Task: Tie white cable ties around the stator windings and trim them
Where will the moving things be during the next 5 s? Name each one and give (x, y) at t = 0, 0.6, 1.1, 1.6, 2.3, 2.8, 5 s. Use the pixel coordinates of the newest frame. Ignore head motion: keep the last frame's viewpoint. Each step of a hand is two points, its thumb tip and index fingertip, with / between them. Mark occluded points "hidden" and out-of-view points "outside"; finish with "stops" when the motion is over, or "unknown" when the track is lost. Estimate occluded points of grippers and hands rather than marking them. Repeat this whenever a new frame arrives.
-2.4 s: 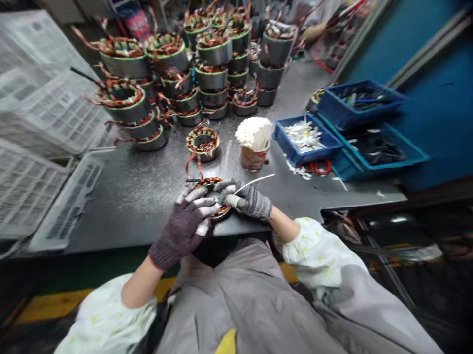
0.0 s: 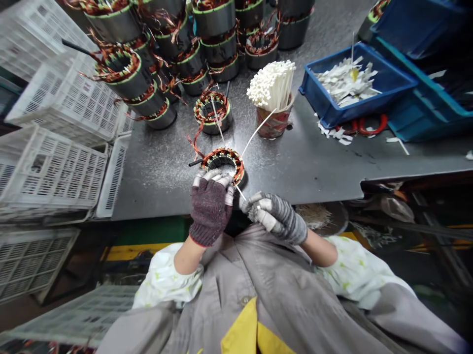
copper-wound stator: (223, 170) (219, 170) (218, 168) (219, 168) (216, 169) (228, 184) (220, 161)
white cable tie: (242, 195) (237, 187) (238, 184) (241, 190) hidden hidden (217, 166)
white cable tie: (256, 131) (254, 134) (254, 132) (255, 132) (257, 139) (246, 140) (261, 148)
left hand: (229, 188)/(232, 179) (230, 187)/(233, 176) (232, 191)/(236, 179) (232, 186)/(232, 178) (221, 189)/(223, 181) (238, 201)/(242, 195) (218, 179)/(222, 174)
right hand: (254, 210)/(244, 215) (240, 188)/(244, 187) (238, 184)/(240, 186) (248, 168)/(250, 176) (239, 170)/(232, 181) (226, 161)/(228, 178) outside

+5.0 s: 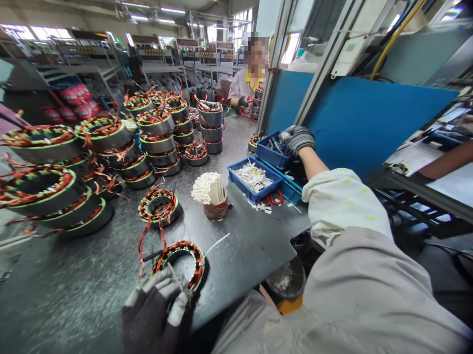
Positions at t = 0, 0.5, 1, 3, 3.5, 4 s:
copper-wound stator: (178, 269) (181, 272) (171, 294) (165, 315) (161, 324) (135, 310)
red-handled scissors: (274, 198) (262, 199) (306, 242) (233, 262) (235, 276) hidden
small blue tray of white scraps: (254, 179) (246, 175) (242, 182) stops
white cable tie: (176, 277) (175, 269) (185, 270) (181, 291) hidden hidden
white cable tie: (217, 243) (216, 239) (219, 241) (203, 261) (200, 265) (206, 257)
white cable tie: hidden hidden hidden hidden (171, 263) (181, 244)
left hand: (177, 296)/(182, 288) (181, 293)/(182, 288) (185, 295)/(184, 294) (171, 321)/(177, 305) (153, 329)/(160, 303) (166, 306)/(166, 278)
right hand: (280, 136)/(281, 141) (260, 195)/(267, 191) (290, 246)/(289, 242) (223, 273)/(231, 255) (224, 289)/(233, 268) unknown

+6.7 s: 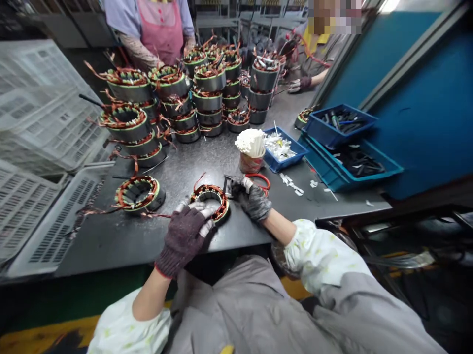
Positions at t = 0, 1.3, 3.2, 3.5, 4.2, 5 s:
copper-wound stator: (209, 205) (210, 213) (206, 213) (217, 217) (216, 221) (209, 215)
white cable tie: hidden (230, 235) (219, 222) (220, 218) (221, 209) hidden
left hand: (210, 223)/(215, 214) (216, 228)/(216, 218) (215, 230)/(214, 225) (228, 239)/(229, 232) (221, 243)/(229, 236) (213, 228)/(215, 217)
right hand: (238, 175)/(232, 182) (247, 259)/(242, 264) (225, 222)/(227, 233) unknown

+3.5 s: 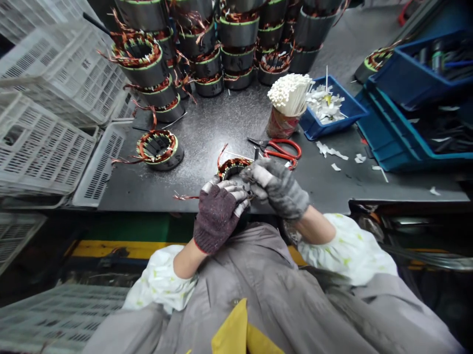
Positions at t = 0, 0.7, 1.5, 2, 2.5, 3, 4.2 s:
copper-wound stator: (236, 178) (234, 182) (226, 175) stops
white cable tie: hidden hidden (317, 92) (250, 197) (244, 198) (241, 188) (254, 179)
left hand: (245, 202)/(247, 196) (237, 205)/(246, 199) (230, 189)/(233, 178) (231, 189)/(236, 181) (232, 189)/(234, 182) (233, 187)/(238, 180) (238, 188)/(239, 182)

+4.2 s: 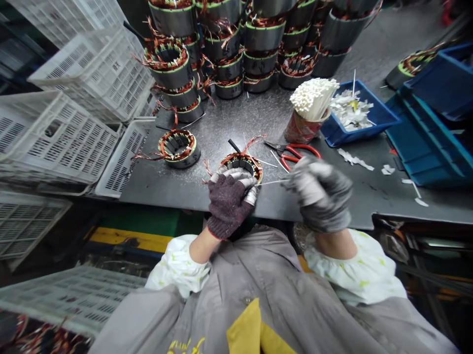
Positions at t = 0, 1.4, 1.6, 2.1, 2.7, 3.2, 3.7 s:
white cable tie: (272, 182) hidden (265, 159) hidden hidden hidden hidden
white cable tie: hidden hidden hidden hidden (266, 198) (267, 194) (254, 200)
white cable tie: hidden hidden hidden hidden (262, 202) (270, 178) (270, 178)
left hand: (254, 189)/(255, 183) (233, 196)/(242, 191) (234, 196)/(244, 191) (244, 193)/(250, 186) (242, 192)/(248, 184) (242, 192)/(249, 184) (243, 191)/(248, 179)
right hand: (297, 172)/(289, 182) (248, 179)/(245, 184) (263, 175)/(257, 172) (330, 81)/(329, 85) (284, 225)/(276, 231) (292, 227)/(281, 230) (262, 222)/(252, 220)

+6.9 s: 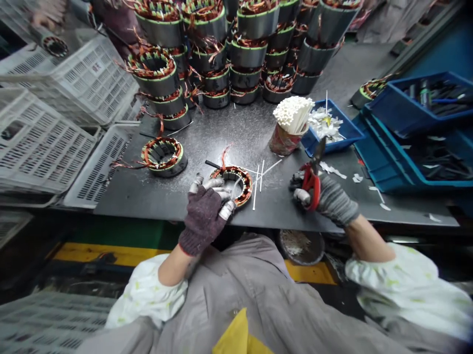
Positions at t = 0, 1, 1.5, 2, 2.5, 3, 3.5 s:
copper-wound stator: (231, 187) (229, 185) (228, 186) (227, 186) (228, 184) (201, 193) (144, 143)
red-handled scissors: (313, 179) (291, 190) (281, 195) (299, 186) (318, 177) stops
white cable tie: (236, 184) (229, 181) (231, 184) (225, 180) hidden hidden hidden
left hand: (230, 202)/(231, 202) (225, 201)/(226, 200) (225, 200)/(226, 198) (212, 197)/(219, 190) (244, 203)/(247, 187) (212, 211)/(206, 199) (162, 153)/(153, 146)

